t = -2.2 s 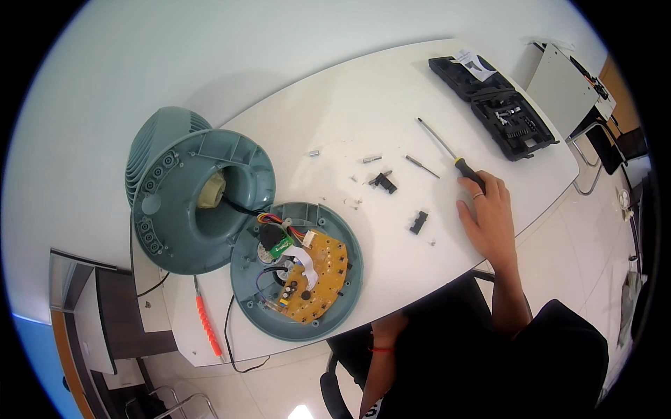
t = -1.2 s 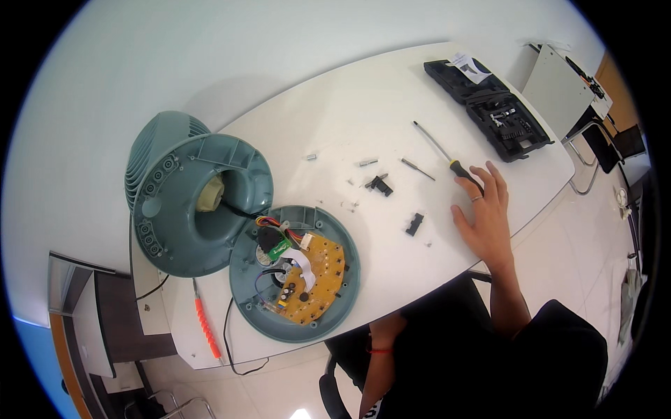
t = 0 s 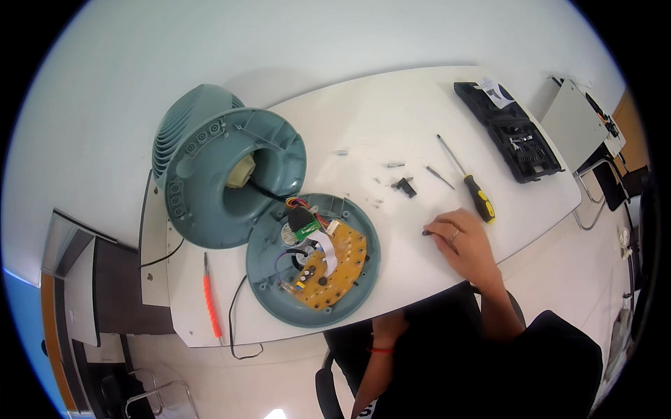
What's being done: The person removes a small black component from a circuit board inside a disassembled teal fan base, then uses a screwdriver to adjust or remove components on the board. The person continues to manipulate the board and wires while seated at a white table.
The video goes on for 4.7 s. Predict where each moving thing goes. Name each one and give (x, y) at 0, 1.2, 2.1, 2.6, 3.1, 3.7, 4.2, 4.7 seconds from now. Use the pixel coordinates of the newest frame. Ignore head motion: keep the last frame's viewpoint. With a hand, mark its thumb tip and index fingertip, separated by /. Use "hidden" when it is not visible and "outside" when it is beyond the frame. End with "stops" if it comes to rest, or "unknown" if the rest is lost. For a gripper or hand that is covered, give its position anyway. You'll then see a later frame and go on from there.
small black plastic spacer: (429, 231) (319, 294) stops
small black plastic spacer: (407, 189) (407, 189) (407, 189) (393, 189) (384, 207) (380, 214) (381, 214) hidden
left hand: (401, 317)/(397, 312) (410, 304)/(404, 287) (401, 319)/(398, 315) stops
right hand: (439, 238)/(432, 229) (339, 296)/(322, 291) (413, 182)/(418, 172) (400, 197)/(385, 190) (392, 205)/(366, 205) (385, 209)/(363, 205) (387, 208)/(364, 202) (368, 240)/(352, 242)

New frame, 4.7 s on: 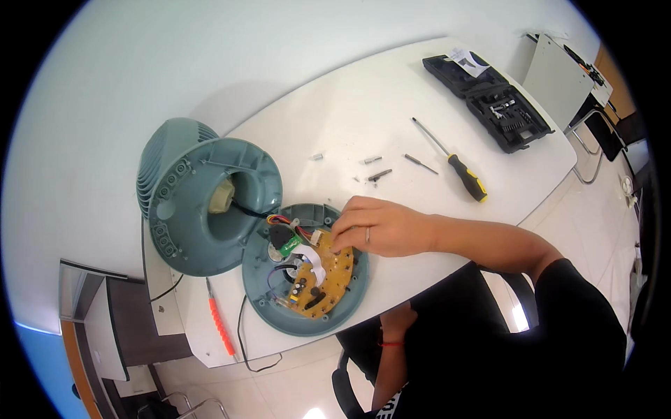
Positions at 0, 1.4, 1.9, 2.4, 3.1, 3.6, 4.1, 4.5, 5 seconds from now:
yellow and green circuit board: (322, 273) (322, 273) (322, 273) (322, 275) (318, 275) (295, 273) (249, 206) (264, 220) (273, 227)
small black plastic spacer: hidden hidden (334, 257) (334, 257) (331, 260) (300, 253) hidden hidden hidden
left hand: (408, 308)/(405, 306) (408, 309)/(403, 308) (408, 316)/(410, 313) (298, 338)/(295, 324) (306, 322)/(302, 301) (286, 307)/(273, 296) (222, 231)/(217, 225) (239, 240)/(232, 231) (239, 249)/(237, 223)
right hand: (353, 243)/(337, 249) (359, 260)/(339, 268) (367, 255)/(346, 256) (357, 256)/(331, 246) (349, 248)/(325, 250) (321, 247)/(300, 238) (279, 181)/(273, 177) (302, 201)/(289, 194) (318, 214)/(300, 204)

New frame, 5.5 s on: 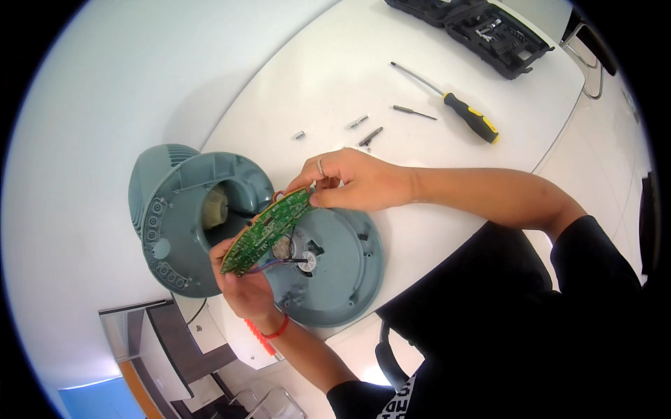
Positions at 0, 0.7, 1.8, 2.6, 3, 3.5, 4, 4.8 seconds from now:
yellow and green circuit board: (266, 231) (258, 229) (247, 214) (245, 212) (244, 211) (246, 213) (246, 215) (246, 219)
tiny silver screw: hidden (348, 147) (348, 147) (348, 147) (348, 147) (328, 164) (304, 185) (294, 204)
left hand: (225, 277)/(229, 237) (211, 272)/(222, 236) (207, 257)/(212, 222) (205, 255)/(214, 217) (206, 253)/(214, 217) (206, 255)/(211, 218) (206, 257)/(211, 219) (204, 264)/(210, 224)
right hand: (317, 202)/(291, 196) (352, 121)/(340, 122) (381, 145)/(375, 146) (378, 140)/(379, 141) (370, 139)/(370, 136) (345, 153)/(340, 149) (317, 184)/(309, 180) (306, 209)/(298, 199)

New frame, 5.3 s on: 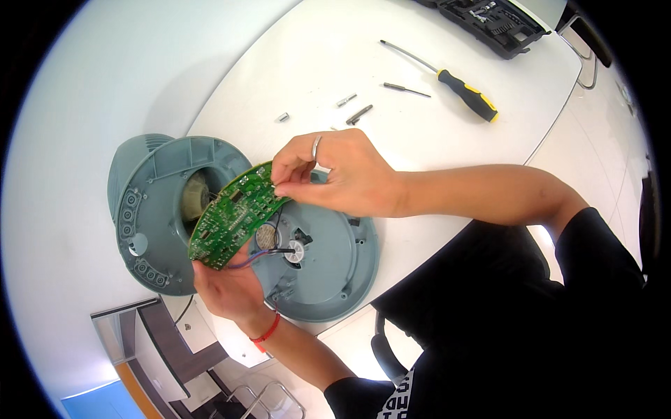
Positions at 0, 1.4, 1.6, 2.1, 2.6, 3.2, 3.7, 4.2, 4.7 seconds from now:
right hand: (284, 191)/(279, 179) (291, 188)/(278, 173) (288, 184)/(271, 172) (297, 190)/(286, 188) (295, 176)/(279, 174) (286, 179)/(271, 174) (293, 182)/(279, 180) (287, 177)/(279, 172) (287, 177)/(287, 172)

